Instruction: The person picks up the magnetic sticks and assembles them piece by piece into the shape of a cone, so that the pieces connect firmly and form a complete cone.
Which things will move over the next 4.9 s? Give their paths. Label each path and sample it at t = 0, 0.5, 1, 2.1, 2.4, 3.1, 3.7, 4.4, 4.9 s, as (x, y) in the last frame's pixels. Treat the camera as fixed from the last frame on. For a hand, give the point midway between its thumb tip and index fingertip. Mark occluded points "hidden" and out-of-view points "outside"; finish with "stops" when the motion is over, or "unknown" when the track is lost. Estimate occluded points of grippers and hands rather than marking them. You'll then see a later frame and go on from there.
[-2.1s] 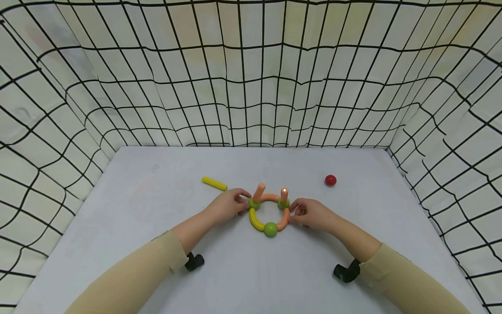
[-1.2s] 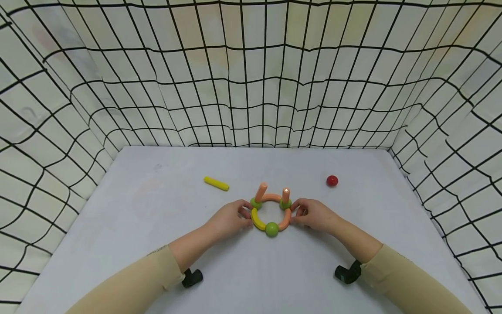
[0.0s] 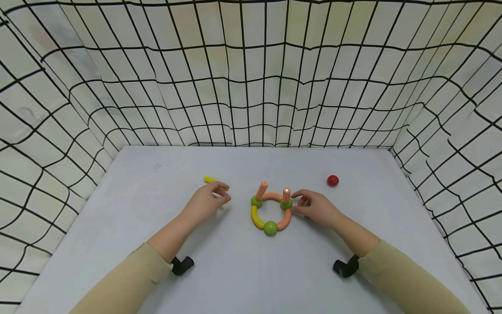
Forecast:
straight yellow magnetic stick: (213, 181) (213, 181) (219, 184) (218, 187) (223, 188) (233, 196) (257, 208) (270, 213) (270, 211)
left hand: (220, 193) (209, 181) (213, 183) (211, 187) (216, 188) (230, 196) (249, 207) (260, 209) (260, 207)

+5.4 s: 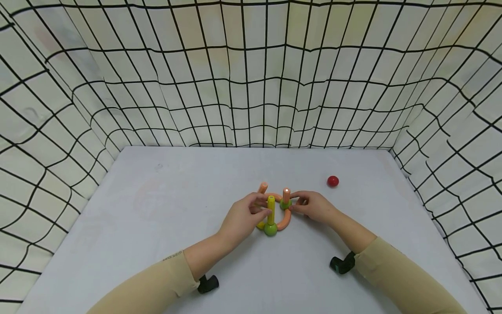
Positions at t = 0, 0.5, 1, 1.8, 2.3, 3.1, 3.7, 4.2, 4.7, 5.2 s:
red magnetic ball: (333, 181) (333, 181) (333, 181) (333, 181) (333, 181) (333, 182) (325, 177) (308, 173) (285, 176) (273, 183)
left hand: (261, 205) (260, 205) (260, 204) (248, 189) (253, 187) (256, 187) stops
right hand: (279, 203) (279, 203) (291, 196) (322, 176) (322, 179) (322, 180) (314, 176) (298, 173) (275, 177) (263, 185)

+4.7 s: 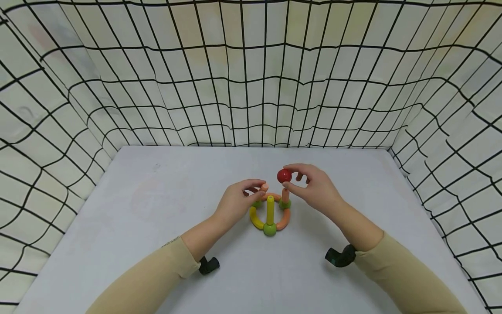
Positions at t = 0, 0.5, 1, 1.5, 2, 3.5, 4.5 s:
red magnetic ball: (284, 176) (272, 183) (271, 186) (270, 188) stops
right hand: (274, 177) (263, 185) (259, 188) (260, 190) (262, 193) (275, 193) (269, 194)

